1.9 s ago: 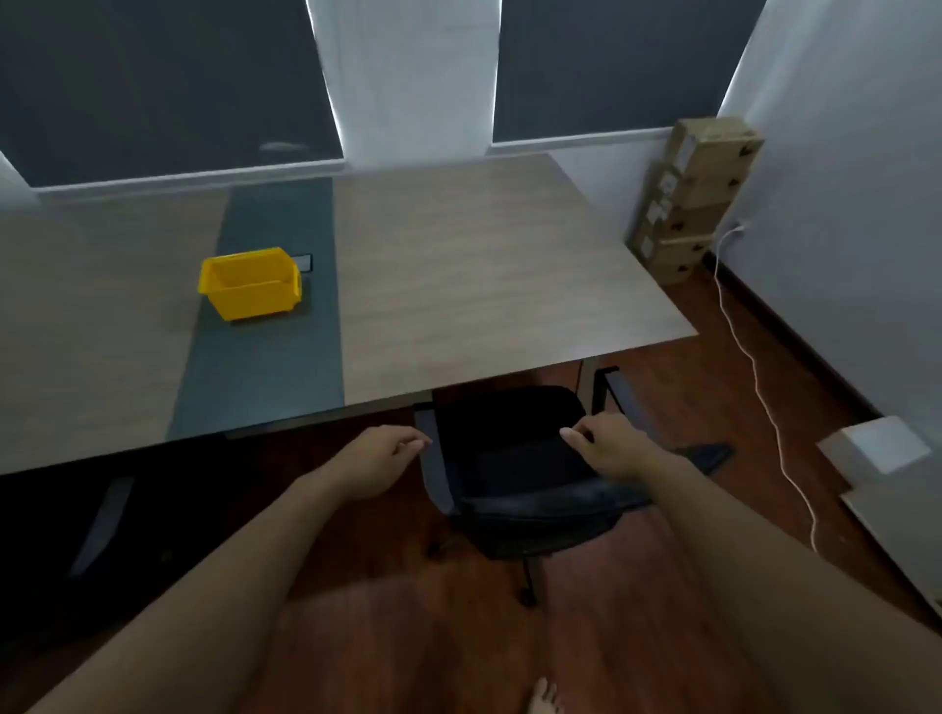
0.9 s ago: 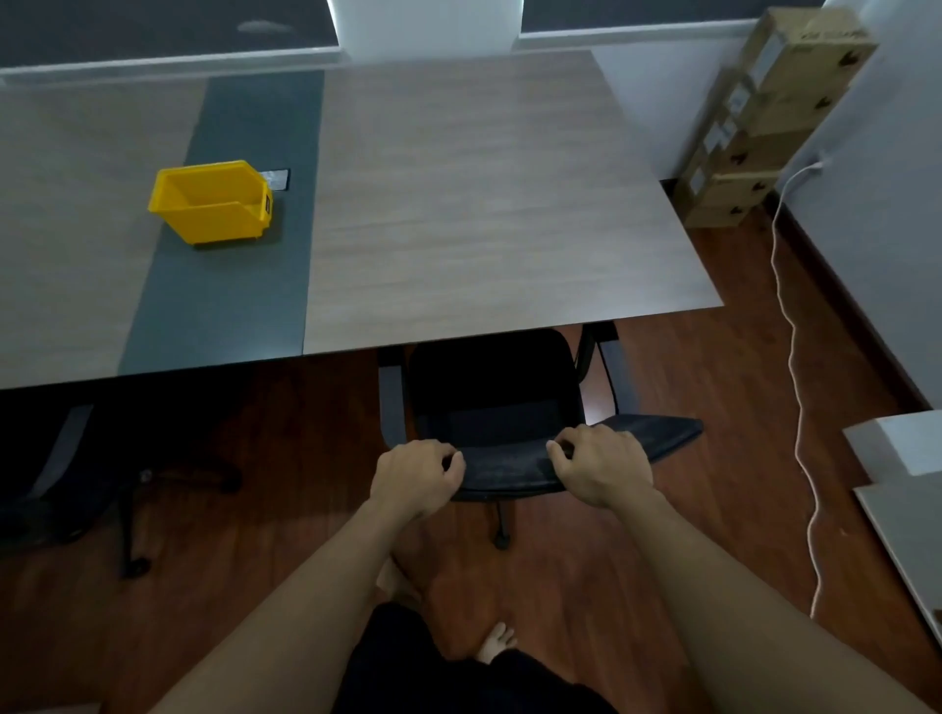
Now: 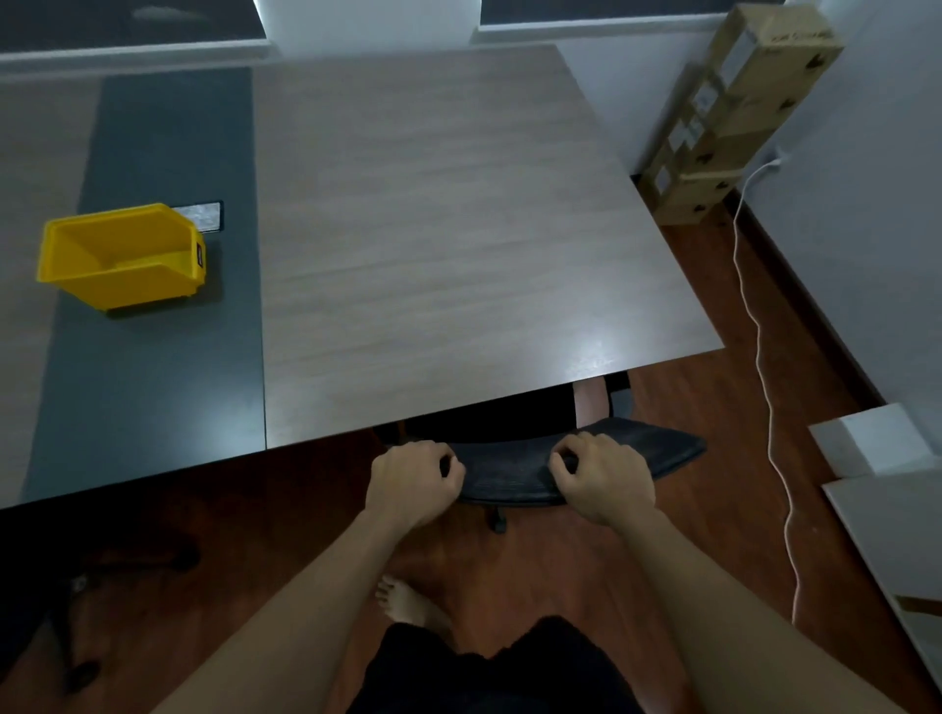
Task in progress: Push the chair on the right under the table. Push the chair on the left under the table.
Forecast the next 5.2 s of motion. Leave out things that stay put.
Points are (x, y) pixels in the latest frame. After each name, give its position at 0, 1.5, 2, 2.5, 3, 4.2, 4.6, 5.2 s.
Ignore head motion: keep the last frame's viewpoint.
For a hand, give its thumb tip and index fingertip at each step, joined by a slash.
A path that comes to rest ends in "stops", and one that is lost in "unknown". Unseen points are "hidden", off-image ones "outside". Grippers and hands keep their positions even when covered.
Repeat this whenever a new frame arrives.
black office chair: (523, 459) (499, 447) (429, 466) stops
black office chair: (29, 604) (29, 604) (29, 604) (29, 604) (29, 604) outside outside outside
left hand: (456, 455)/(447, 460) (425, 448)/(422, 453) (258, 491)/(263, 478) outside outside outside outside outside
right hand: (557, 454)/(561, 460) (527, 436)/(534, 443) (351, 448)/(376, 431) (47, 583)/(104, 539) outside outside outside outside

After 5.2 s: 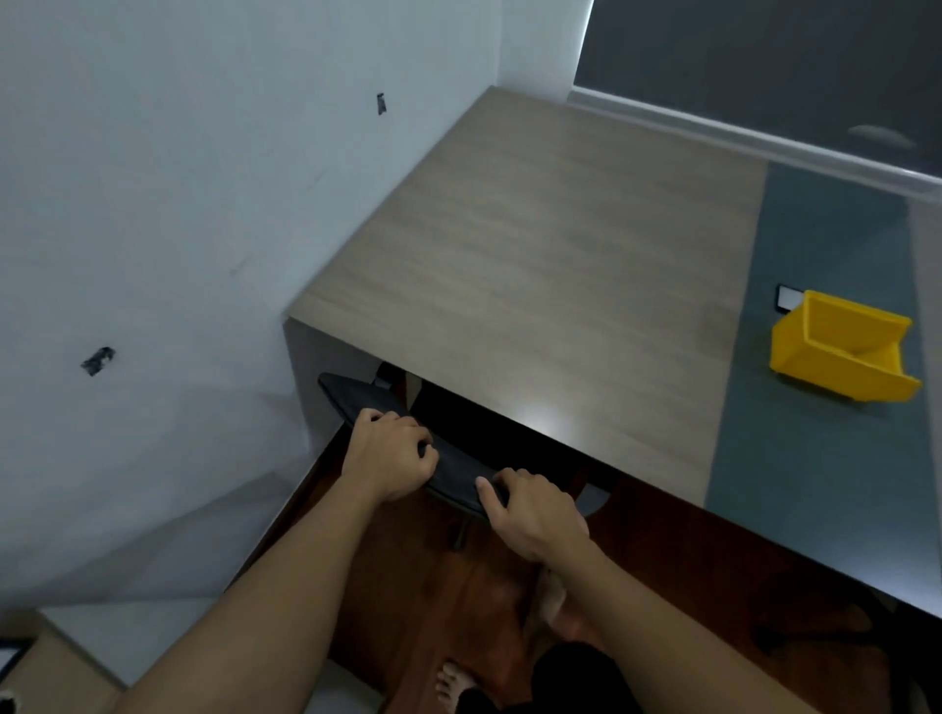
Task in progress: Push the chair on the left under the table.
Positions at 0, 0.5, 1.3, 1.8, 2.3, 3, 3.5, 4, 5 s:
black office chair: (449, 456) (451, 440) (445, 426) (481, 455) stops
long wooden table with teal stripe: (736, 324) (736, 324) (736, 324) (736, 324) (736, 324) (736, 324) (832, 403) (842, 416) (867, 416)
left hand: (433, 444)/(424, 445) (440, 402)/(433, 406) (489, 424)/(463, 420) (654, 473)/(625, 439) (805, 523)/(759, 478) (805, 511)/(788, 466) (781, 511)/(772, 468) (779, 510)/(769, 465) (773, 491)/(768, 446)
right hand: (478, 476)/(495, 477) (486, 429)/(502, 434) (526, 431)/(540, 439) (734, 496)/(743, 481) (905, 567)/(912, 551) (851, 532)/(879, 503) (839, 535)/(875, 508) (839, 535)/(873, 508) (838, 515)/(869, 488)

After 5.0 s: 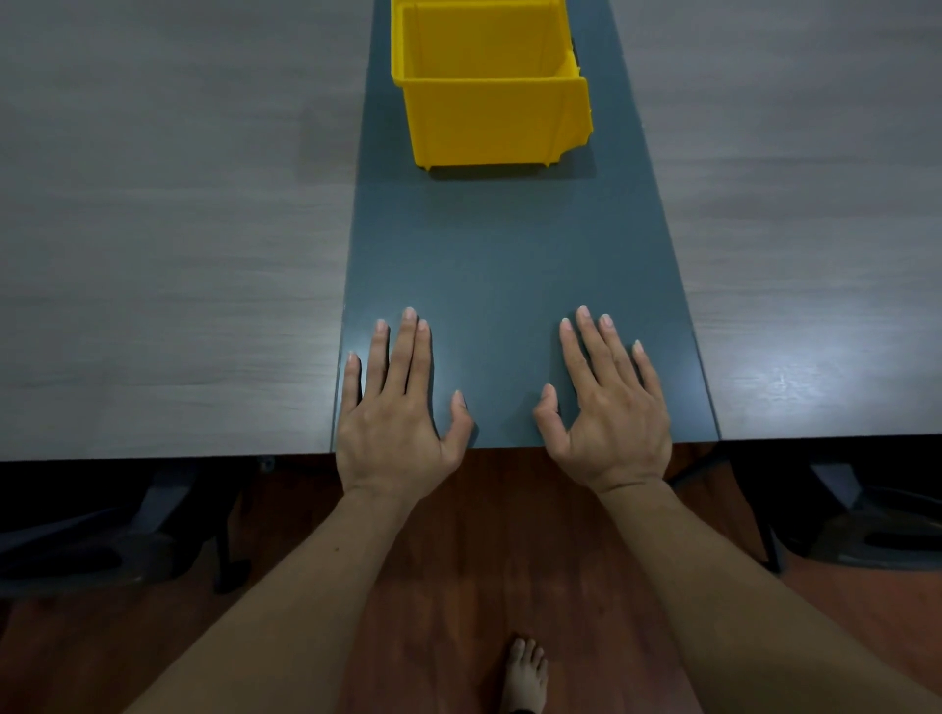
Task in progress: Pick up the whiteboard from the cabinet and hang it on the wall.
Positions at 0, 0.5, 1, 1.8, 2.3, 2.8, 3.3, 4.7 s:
long wooden table with teal stripe: (500, 191) (506, 158) outside stops
left hand: (451, 393)/(413, 322) (452, 390)/(413, 318) (448, 391)/(410, 315) (434, 358)/(397, 313) outside/(59, 182) unknown
right hand: (553, 385)/(580, 318) (554, 384)/(580, 312) (550, 384)/(579, 312) (529, 355)/(579, 286) (389, 337)/(503, 218) outside/(83, 26) unknown

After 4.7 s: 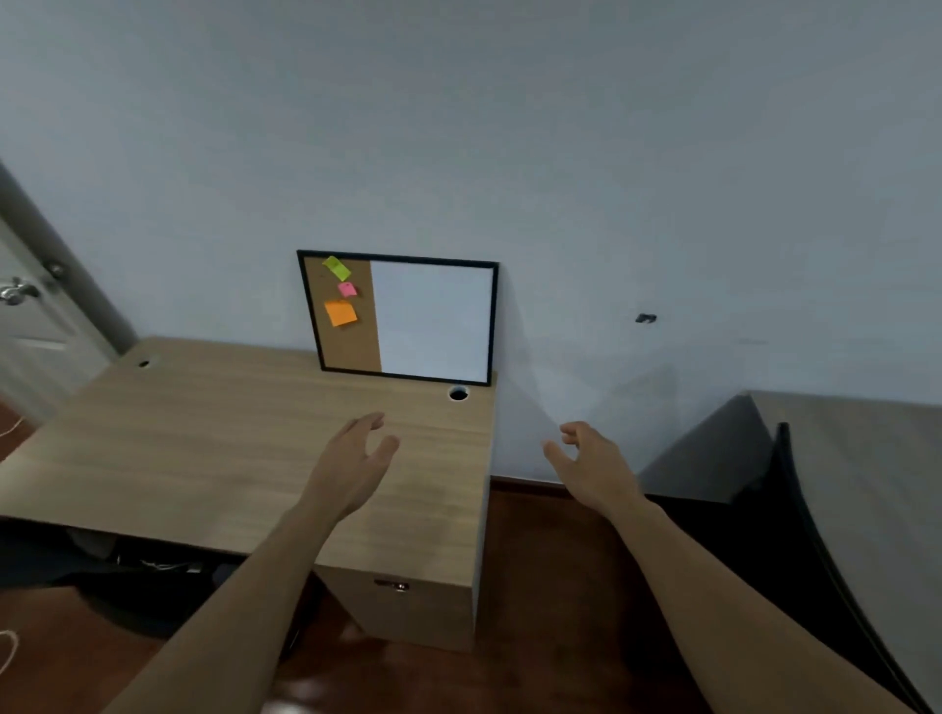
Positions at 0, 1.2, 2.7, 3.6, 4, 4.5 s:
whiteboard with cork panel: (402, 318) (405, 297) (438, 344) (611, 334) (693, 332) (738, 333)
left hand: (391, 436)/(382, 418) (326, 292)/(315, 295) (331, 317)/(332, 327) (474, 297)/(474, 308) (556, 305)/(556, 311) (617, 303)/(617, 302)
right hand: (544, 439)/(562, 426) (478, 308)/(498, 310) (559, 375)/(564, 367) (772, 372)/(768, 365) (852, 361)/(850, 362) (878, 365)/(877, 365)

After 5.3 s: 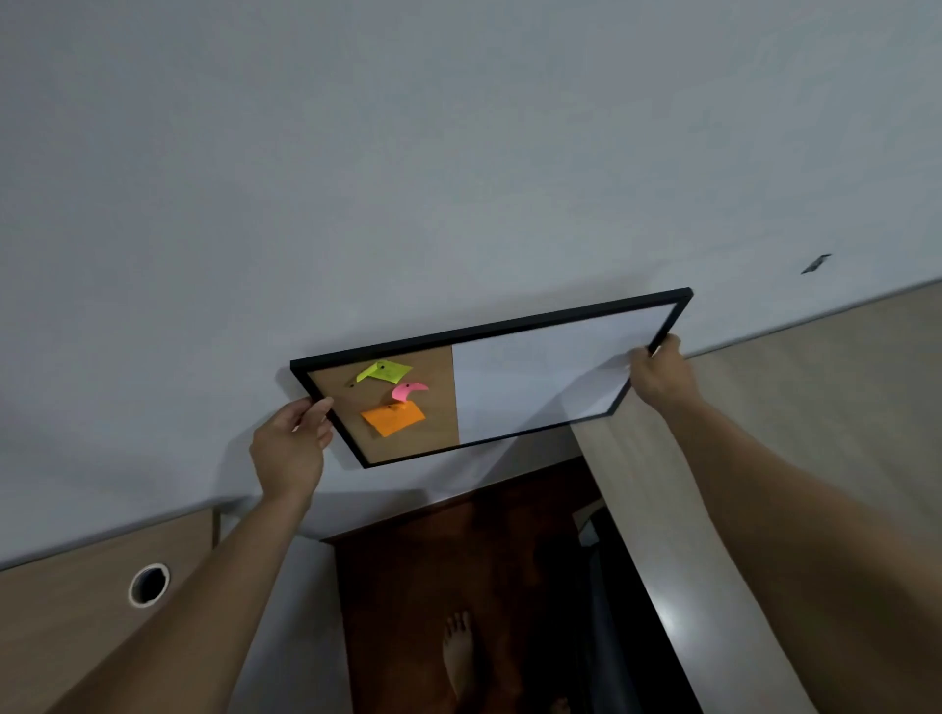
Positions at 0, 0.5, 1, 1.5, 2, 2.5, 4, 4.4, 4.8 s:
whiteboard with cork panel: (493, 383) (503, 362) (585, 339) (693, 312) (738, 299) (742, 301) (815, 572) stops
left hand: (328, 401)/(331, 402) (345, 394)/(348, 394) (434, 373)/(436, 379) (544, 328)/(543, 362) (593, 318)/(591, 333) (601, 327)/(589, 361) outside outside outside
right hand: (642, 352)/(655, 353) (613, 336)/(661, 312) (616, 373)/(634, 340) (626, 371)/(636, 358) (652, 348)/(692, 337) (663, 365)/(693, 359) outside outside outside

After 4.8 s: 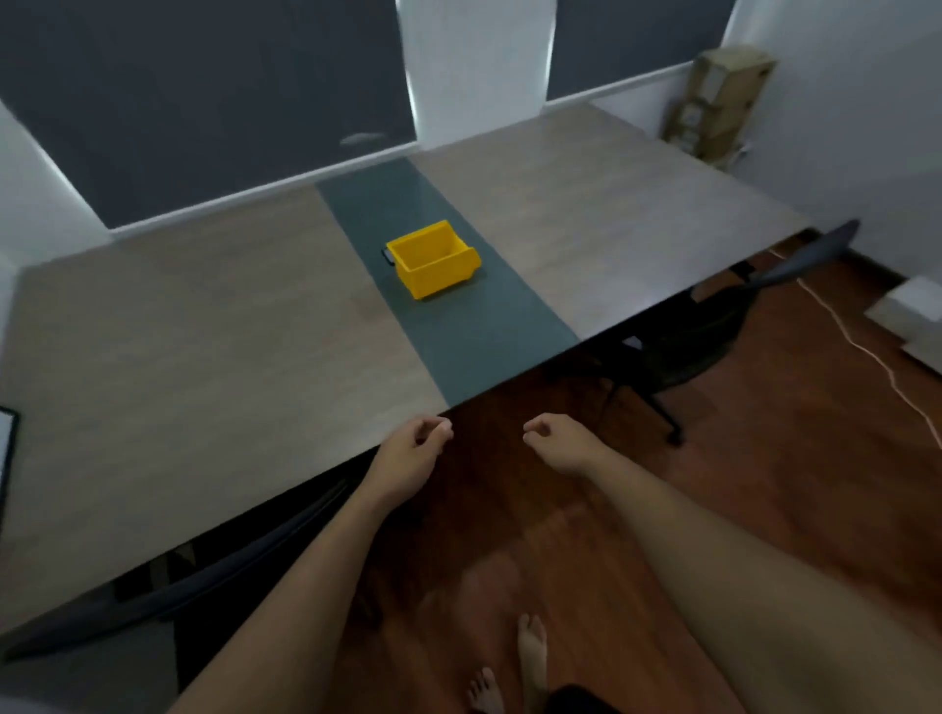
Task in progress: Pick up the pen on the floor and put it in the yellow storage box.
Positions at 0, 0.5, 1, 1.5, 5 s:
left hand: (448, 420)/(453, 426) (694, 466)/(692, 469) outside outside outside
right hand: (526, 432)/(527, 428) (785, 537)/(772, 536) outside outside outside

